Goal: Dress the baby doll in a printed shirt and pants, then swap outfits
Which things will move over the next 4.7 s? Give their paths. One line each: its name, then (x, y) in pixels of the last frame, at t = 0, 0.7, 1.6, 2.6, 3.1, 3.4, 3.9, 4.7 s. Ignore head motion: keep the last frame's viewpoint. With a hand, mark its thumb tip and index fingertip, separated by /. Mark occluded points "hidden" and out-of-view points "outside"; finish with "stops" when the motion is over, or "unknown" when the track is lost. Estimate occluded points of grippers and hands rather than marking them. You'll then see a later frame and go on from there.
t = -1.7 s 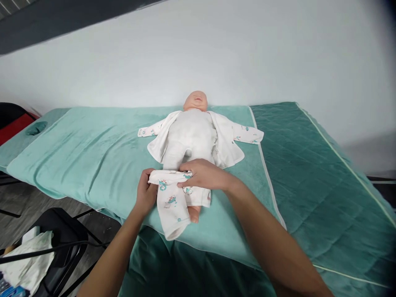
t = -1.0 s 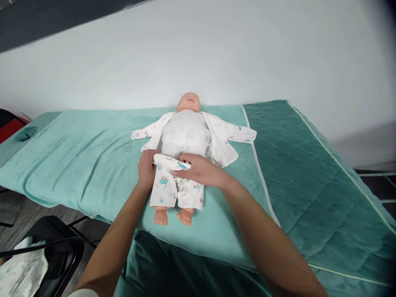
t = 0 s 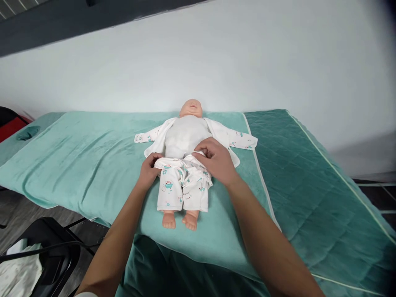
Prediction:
white printed baby pants: (183, 180) (182, 185) (184, 176) (183, 168) (181, 165) stops
left hand: (163, 169)/(163, 160) (166, 169)/(158, 163) (162, 162)/(162, 160) (161, 142)/(158, 144) (169, 133)/(167, 136) (169, 138)/(166, 138) (169, 129)/(166, 132) (166, 130)/(167, 130)
right hand: (194, 153)/(195, 153) (177, 178)/(191, 180) (207, 141)/(217, 155) (210, 140)/(214, 154) (209, 141)/(212, 152) (204, 148)/(209, 150) (202, 131)/(207, 138) (202, 133)/(204, 135)

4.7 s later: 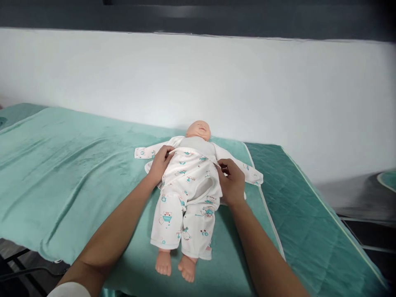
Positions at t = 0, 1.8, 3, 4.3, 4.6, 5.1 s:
left hand: (173, 152)/(174, 152) (180, 159)/(180, 159) (181, 159)/(183, 160) (184, 159)/(188, 156) (183, 161)/(187, 160) (183, 161)/(186, 160)
right hand: (216, 165)/(217, 166) (212, 175)/(213, 175) (214, 174)/(214, 178) (208, 174)/(204, 166) (212, 175)/(207, 172) (207, 174)/(205, 166)

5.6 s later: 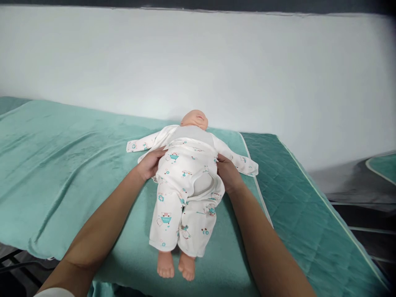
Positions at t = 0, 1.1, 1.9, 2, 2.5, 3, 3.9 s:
left hand: (173, 154)/(179, 147) (169, 150)/(169, 145) (185, 156)/(183, 145) (186, 153)/(183, 145) (191, 153)/(188, 147) (177, 134)/(179, 136) (184, 139)/(185, 139)

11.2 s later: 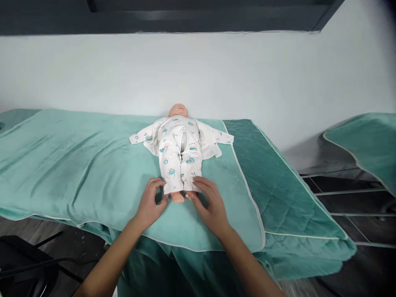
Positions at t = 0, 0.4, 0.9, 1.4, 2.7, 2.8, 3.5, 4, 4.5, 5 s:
white printed baby pants: (180, 157) (177, 155) (174, 163) (177, 156) (175, 160) (176, 159) (180, 155) (180, 154) (180, 156) (180, 159)
left hand: (166, 193)/(166, 185) (168, 192)/(170, 193) (158, 206)/(163, 205) (191, 192)/(193, 187) (181, 195)/(184, 196) (178, 179)/(181, 180) (177, 134)/(175, 137) (172, 131)/(170, 134) (167, 129)/(166, 134) (162, 133)/(162, 137)
right hand: (193, 195)/(191, 184) (175, 194)/(174, 190) (179, 205)/(177, 208) (197, 191)/(193, 190) (197, 207)/(198, 209) (198, 194)/(200, 198) (188, 130)/(187, 131) (185, 133)/(183, 127) (185, 132)/(181, 125) (193, 130)/(190, 124)

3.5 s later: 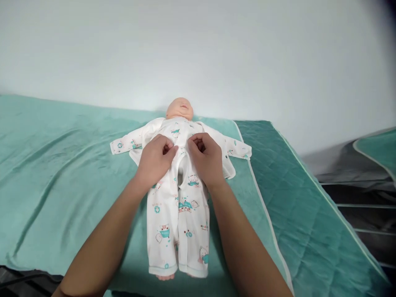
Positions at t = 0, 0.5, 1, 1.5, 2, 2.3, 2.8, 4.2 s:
left hand: (175, 148)/(172, 153) (167, 144)/(165, 149) (161, 140)/(158, 146) (153, 143)/(154, 148) (160, 183)/(164, 175) (165, 180)/(167, 167) (161, 175)/(163, 166) (135, 165)/(129, 165)
right hand: (192, 143)/(190, 144) (188, 148)/(184, 140) (187, 148)/(181, 136) (199, 143)/(195, 133) (197, 189)/(190, 177) (191, 188)/(186, 178) (189, 186)/(187, 183) (226, 170)/(232, 173)

